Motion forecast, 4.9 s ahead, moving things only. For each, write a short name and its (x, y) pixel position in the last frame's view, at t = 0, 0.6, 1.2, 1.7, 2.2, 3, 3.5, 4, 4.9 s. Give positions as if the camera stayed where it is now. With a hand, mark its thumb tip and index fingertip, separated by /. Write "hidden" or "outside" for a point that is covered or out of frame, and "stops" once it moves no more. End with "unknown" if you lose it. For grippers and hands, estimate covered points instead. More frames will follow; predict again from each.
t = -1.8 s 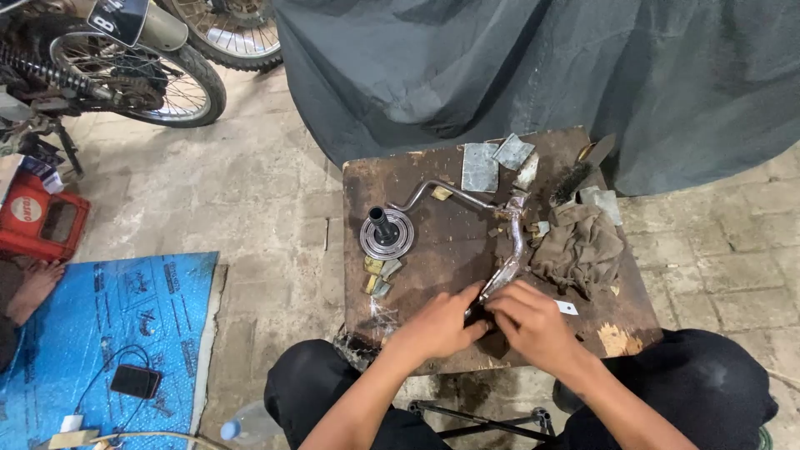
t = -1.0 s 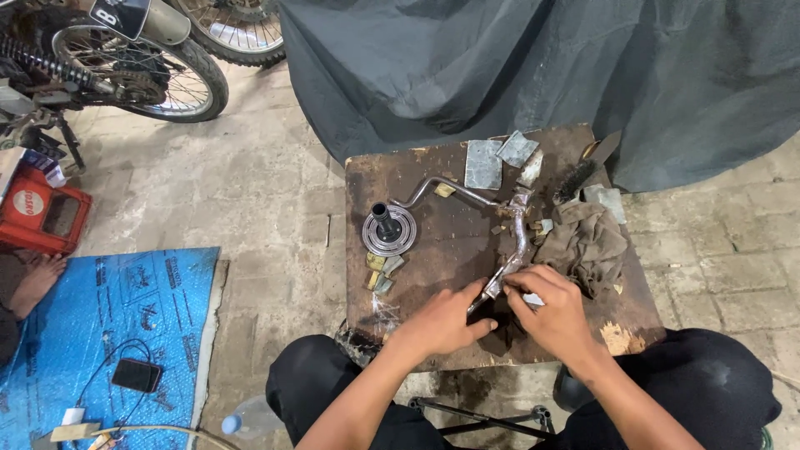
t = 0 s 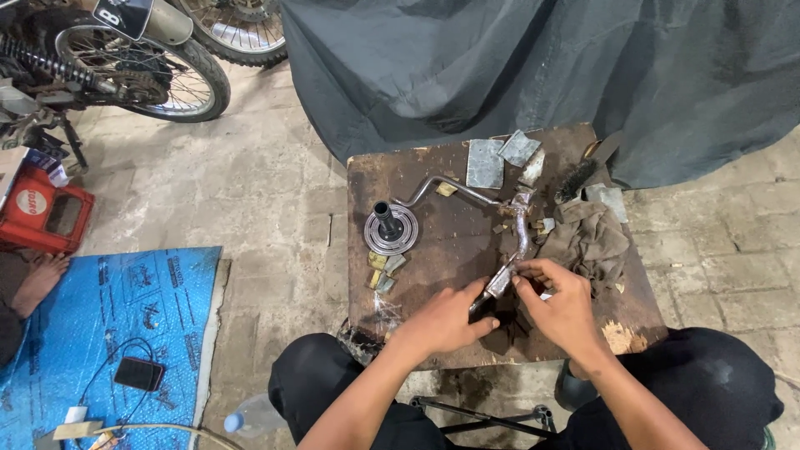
right hand: (520, 277)/(515, 268) (516, 277)/(511, 275) (507, 285)/(506, 285) (509, 283)/(509, 283) (515, 280)/(510, 282) (510, 281)/(505, 285) (512, 280)/(508, 276) (509, 283)/(502, 283) (509, 289)/(504, 291)

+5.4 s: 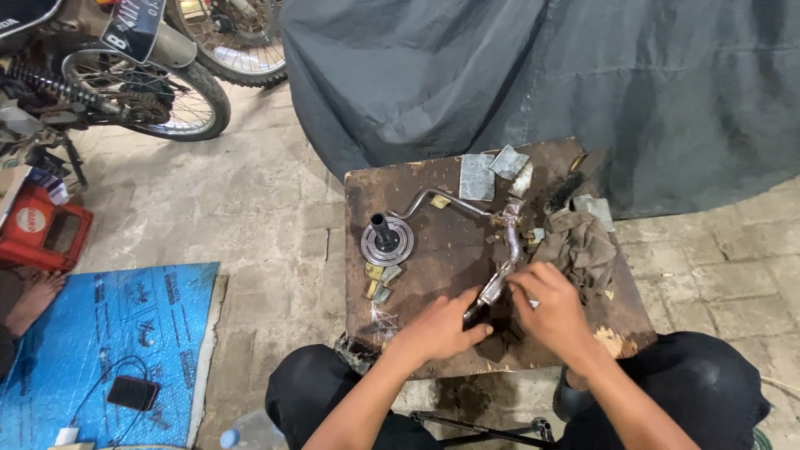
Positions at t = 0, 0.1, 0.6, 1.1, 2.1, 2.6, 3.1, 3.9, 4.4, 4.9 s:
left hand: (492, 329)/(485, 292) (493, 330)/(484, 293) (494, 333)/(485, 294) (495, 331)/(485, 292) (492, 330)/(483, 293) (495, 331)/(486, 295) (490, 332)/(485, 308) (495, 329)/(485, 292) (494, 333)/(485, 295) (488, 333)/(486, 310)
right hand: (513, 287)/(506, 285) (507, 294)/(499, 297) (514, 284)/(508, 284) (504, 292)/(499, 290) (513, 282)/(508, 282) (503, 290)/(501, 292) (496, 302)/(496, 294) (497, 297)/(492, 298) (511, 289)/(507, 287) (500, 297)/(492, 291)

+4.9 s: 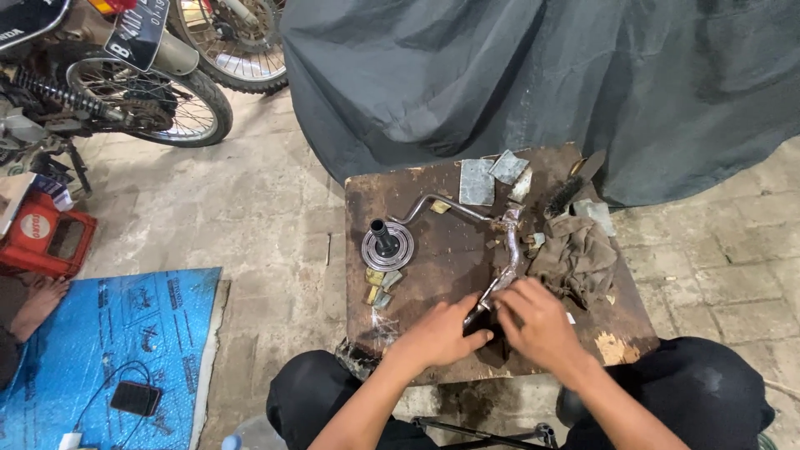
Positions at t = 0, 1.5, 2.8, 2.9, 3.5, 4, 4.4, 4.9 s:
left hand: (488, 339)/(486, 316) (497, 335)/(489, 297) stops

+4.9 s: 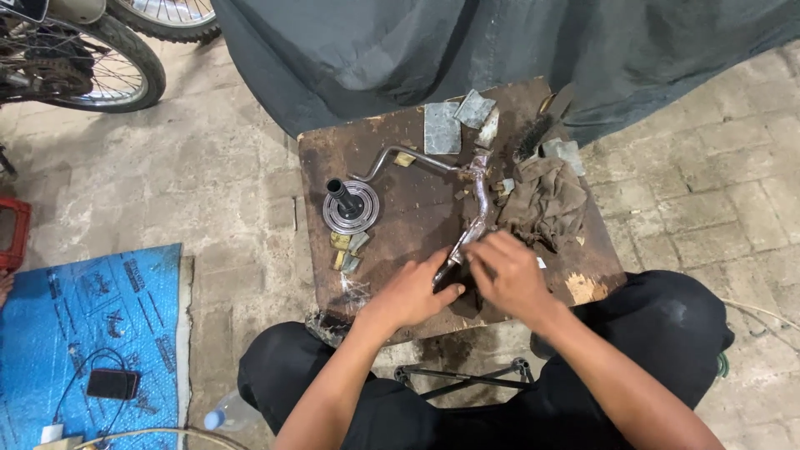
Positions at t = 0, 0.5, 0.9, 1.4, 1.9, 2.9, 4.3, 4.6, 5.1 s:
metal motorcycle footpeg bar with side stand: (461, 246) (464, 246) (464, 248) (463, 246) (468, 248) (464, 211) (469, 218) (473, 221) (485, 232)
small folded sandpaper piece: hidden (476, 235) (480, 241) (484, 248) (502, 225) hidden (560, 222) (597, 222) (573, 230)
left hand: (464, 295)/(458, 256) (463, 291)/(455, 253) (471, 291)/(460, 263) (420, 260)/(420, 287) (426, 281)/(428, 275) (465, 253)/(435, 253) (463, 277)/(437, 249) (464, 279)/(439, 258) (466, 275)/(443, 268)
right hand: (470, 256)/(465, 257) (482, 239)/(476, 238) (476, 239)/(473, 239) (485, 245)/(484, 247) (511, 228)/(502, 227) (484, 174)/(476, 175) (565, 227)/(562, 222) (609, 229)/(607, 218) (578, 235)/(580, 228)

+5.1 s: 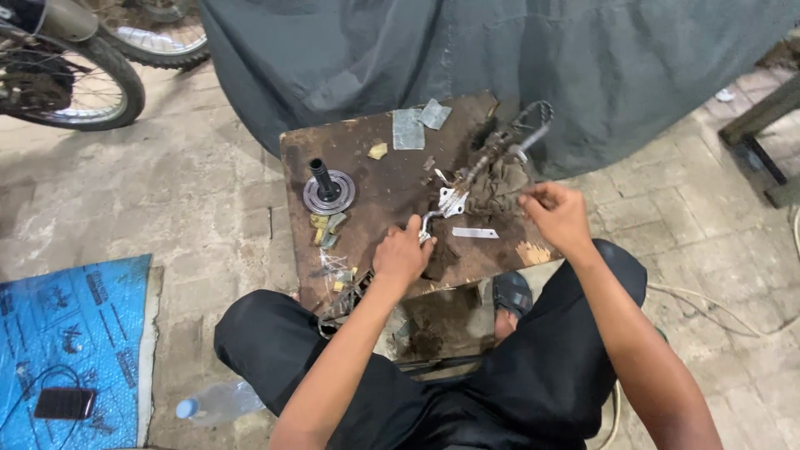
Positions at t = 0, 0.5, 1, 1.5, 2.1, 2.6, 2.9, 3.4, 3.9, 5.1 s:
small folded sandpaper piece: (520, 196) (509, 199) (458, 225) (484, 223) (503, 204) hidden hidden hidden hidden hidden
left hand: (435, 242)/(415, 238) (440, 246)/(415, 237) (442, 247)/(417, 239) (442, 248)/(417, 240) (444, 247)/(419, 240) (444, 251)/(417, 242) (438, 245)/(411, 226) (436, 241)/(414, 227) (437, 258)/(415, 240) (434, 196)/(430, 190)
right hand: (524, 200)/(525, 195) (515, 205)/(516, 194) (462, 229)/(458, 218) (489, 232)/(492, 217) (504, 211)/(509, 203) (500, 153)/(506, 153) (478, 138)/(483, 135) (476, 144)/(483, 145) (485, 146)/(483, 145) (486, 146)/(486, 147)

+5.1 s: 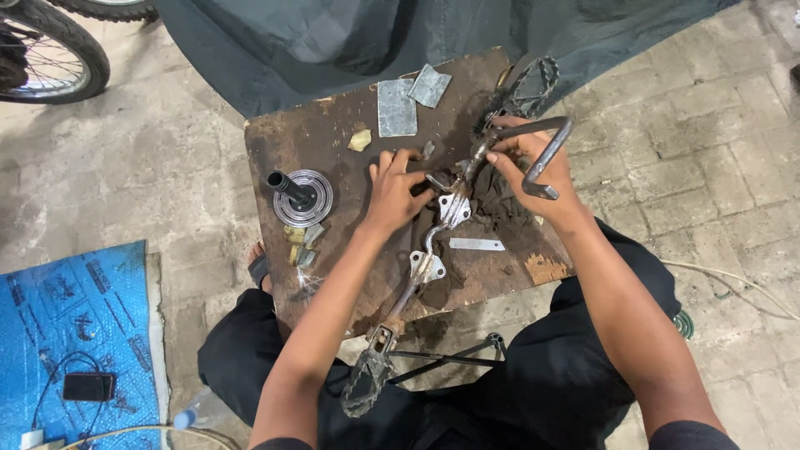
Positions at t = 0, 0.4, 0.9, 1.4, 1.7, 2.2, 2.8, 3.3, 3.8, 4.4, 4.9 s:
metal motorcycle footpeg bar with side stand: (451, 212) (452, 212) (454, 210) (449, 211) (445, 210) (436, 205) (433, 206) (437, 199) stops
small folded sandpaper piece: hidden hidden hidden hidden hidden hidden hidden (439, 230) (451, 161) (440, 146) (441, 148)
small brown sandpaper scrap: hidden hidden (416, 169) (387, 201) (387, 204) (413, 222) (427, 226) (427, 224) hidden hidden hidden
left hand: (431, 194)/(426, 187) (431, 190)/(427, 188) (408, 173)/(406, 164) (383, 210)/(389, 200) (382, 210)/(390, 208) (410, 227)/(409, 222) (422, 229)/(427, 226) (422, 228)/(425, 225) (436, 235)/(432, 231) (431, 233)/(428, 235) (426, 234)/(423, 232)
right hand: (492, 148)/(493, 147) (493, 151)/(493, 153) (497, 145)/(496, 145) (473, 158)/(480, 153) (450, 159)/(455, 155) (429, 153)/(430, 154) (430, 187)/(439, 184) (444, 232)/(439, 226) (455, 164)/(452, 160) (445, 150)/(443, 147) (444, 149)/(443, 151)

